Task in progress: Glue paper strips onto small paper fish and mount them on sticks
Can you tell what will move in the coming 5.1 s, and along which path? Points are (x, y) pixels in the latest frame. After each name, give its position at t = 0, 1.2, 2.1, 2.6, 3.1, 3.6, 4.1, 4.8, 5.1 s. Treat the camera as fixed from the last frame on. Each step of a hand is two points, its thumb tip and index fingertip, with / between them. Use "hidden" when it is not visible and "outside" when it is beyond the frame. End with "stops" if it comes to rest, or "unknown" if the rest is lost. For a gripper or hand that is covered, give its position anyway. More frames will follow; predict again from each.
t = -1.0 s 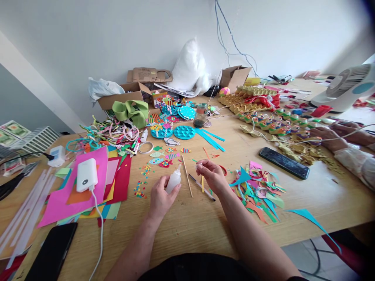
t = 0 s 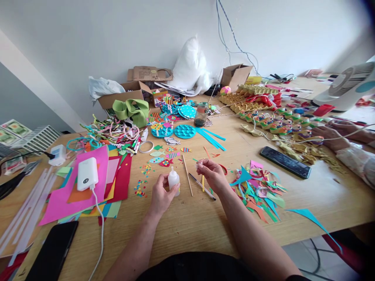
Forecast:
small glue bottle with yellow label: (174, 182) (174, 182) (172, 180) (169, 179) (169, 179) (170, 180) (180, 182) (202, 197) (204, 198)
small clear bottle cap: (198, 166) (197, 168) (193, 211) (193, 211) (193, 211) (193, 211) (193, 211) hidden hidden
small pale paper scrap: hidden hidden hidden hidden hidden (269, 182) (273, 177) (245, 183) (227, 180)
left hand: (179, 183)/(174, 178) (178, 185)/(172, 177) (178, 183)/(168, 176) (176, 181)/(164, 174) (176, 182)/(164, 174) (177, 182)/(164, 174) (186, 185)/(176, 177) (211, 201)/(205, 195) (212, 205)/(207, 198)
right hand: (199, 165)/(199, 165) (199, 166)/(199, 165) (205, 213)/(201, 209) (297, 186)/(291, 187) (273, 190)/(267, 189) (273, 185)/(268, 186) (280, 175)/(277, 178) (249, 178)/(242, 174) (230, 186)/(223, 173)

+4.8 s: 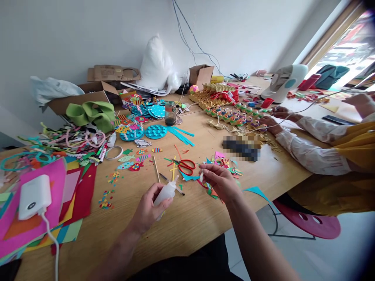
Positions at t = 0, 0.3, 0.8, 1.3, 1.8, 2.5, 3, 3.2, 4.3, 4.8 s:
small glue bottle with yellow label: (165, 196) (168, 196) (167, 198) (166, 198) (167, 199) (168, 199) (167, 205) (167, 205) (169, 206) (166, 203)
small pale paper scrap: (202, 175) (184, 176) (180, 181) (180, 184) (182, 184) (182, 183) (182, 186) (181, 186) (181, 188) (181, 189)
left hand: (172, 198)/(169, 193) (174, 202)/(171, 195) (174, 204)/(171, 197) (173, 203)/(170, 197) (173, 204)/(171, 197) (173, 204)/(171, 199) (169, 207)/(173, 200) (169, 206)/(172, 200) (175, 217)/(174, 198) (176, 211)/(170, 195)
right hand: (204, 170)/(200, 167) (185, 181)/(182, 169) (180, 187)/(175, 175) (180, 189)/(175, 182) (184, 188)/(178, 184) (182, 185)/(182, 187) (186, 186)/(182, 190) (184, 188)/(180, 189) (186, 189)/(184, 195) (185, 189)/(185, 196)

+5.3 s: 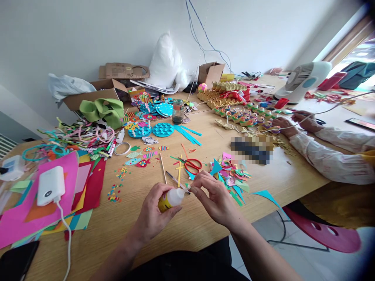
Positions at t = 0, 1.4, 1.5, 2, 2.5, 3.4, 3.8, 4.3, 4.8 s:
small glue bottle with yellow label: (171, 199) (171, 196) (171, 196) (169, 193) (168, 190) (162, 188) (158, 186) (155, 187) (159, 194)
small clear bottle cap: hidden hidden hidden hidden (168, 209) (168, 209) (168, 209) (166, 193) (163, 175)
small pale paper scrap: (188, 187) (184, 186) (184, 186) (194, 178) (216, 167) (235, 172) hidden hidden hidden
left hand: (179, 206)/(175, 192) (179, 199)/(172, 190) (179, 199)/(171, 190) (175, 198)/(170, 187) (173, 197)/(168, 184) (168, 195)/(161, 183) (162, 193)/(154, 182) (157, 193)/(151, 182) (159, 199)/(158, 187)
right hand: (192, 189)/(191, 196) (188, 183)/(190, 193) (187, 183)/(189, 192) (196, 178)/(199, 189) (219, 170)/(215, 168) (239, 173)/(235, 175) (244, 173)/(246, 163) (165, 213)/(164, 208) (164, 176)/(166, 174)

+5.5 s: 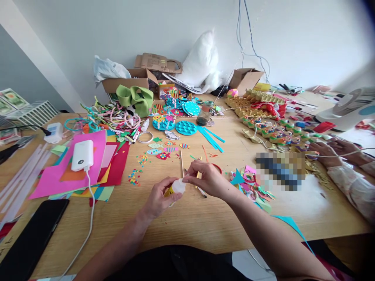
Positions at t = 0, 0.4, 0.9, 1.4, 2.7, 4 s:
small glue bottle with yellow label: (176, 188) (175, 187) (175, 188) (172, 178) (149, 123) (149, 123)
small clear bottle cap: (183, 180) (183, 179) (183, 180) (177, 170) (148, 114) (148, 114)
curved blue paper offcut: (237, 178) (237, 178) (237, 178) (237, 178) (237, 178) (215, 185)
left hand: (182, 194)/(181, 182) (181, 193)/(180, 181) (182, 193)/(180, 182) (177, 184)/(170, 170) (165, 176)/(162, 166) (160, 173)/(156, 165)
right hand: (182, 181)/(188, 181) (184, 178)/(186, 179) (184, 178)/(189, 183) (176, 166)/(182, 172) (152, 109)/(157, 117) (222, 182)/(218, 180)

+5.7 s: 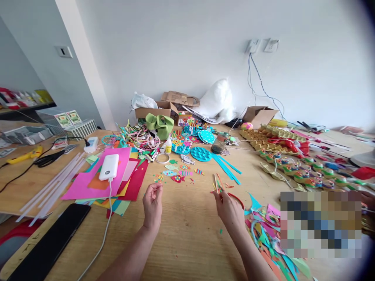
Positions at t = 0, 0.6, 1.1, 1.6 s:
yellow paper strip: (219, 185) (219, 194) stops
left hand: (162, 186)/(161, 186) (171, 193)/(168, 188) stops
right hand: (217, 193)/(219, 199) (210, 150)/(212, 151) (209, 151)/(210, 153) (218, 147)/(217, 148)

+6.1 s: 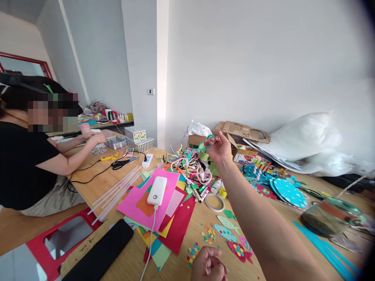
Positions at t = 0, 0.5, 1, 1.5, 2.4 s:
teal pipe cleaner: (204, 144) (193, 148) (195, 123) (215, 244) outside
tangled pink pipe cleaner: (187, 162) (182, 171) (176, 204) (177, 209) (177, 209)
left hand: (227, 265)/(220, 256) (213, 245)/(213, 244) (213, 245)/(214, 241) unknown
right hand: (219, 130)/(219, 140) (205, 135)/(209, 132) (212, 122)/(213, 120) (250, 252)/(243, 242) outside

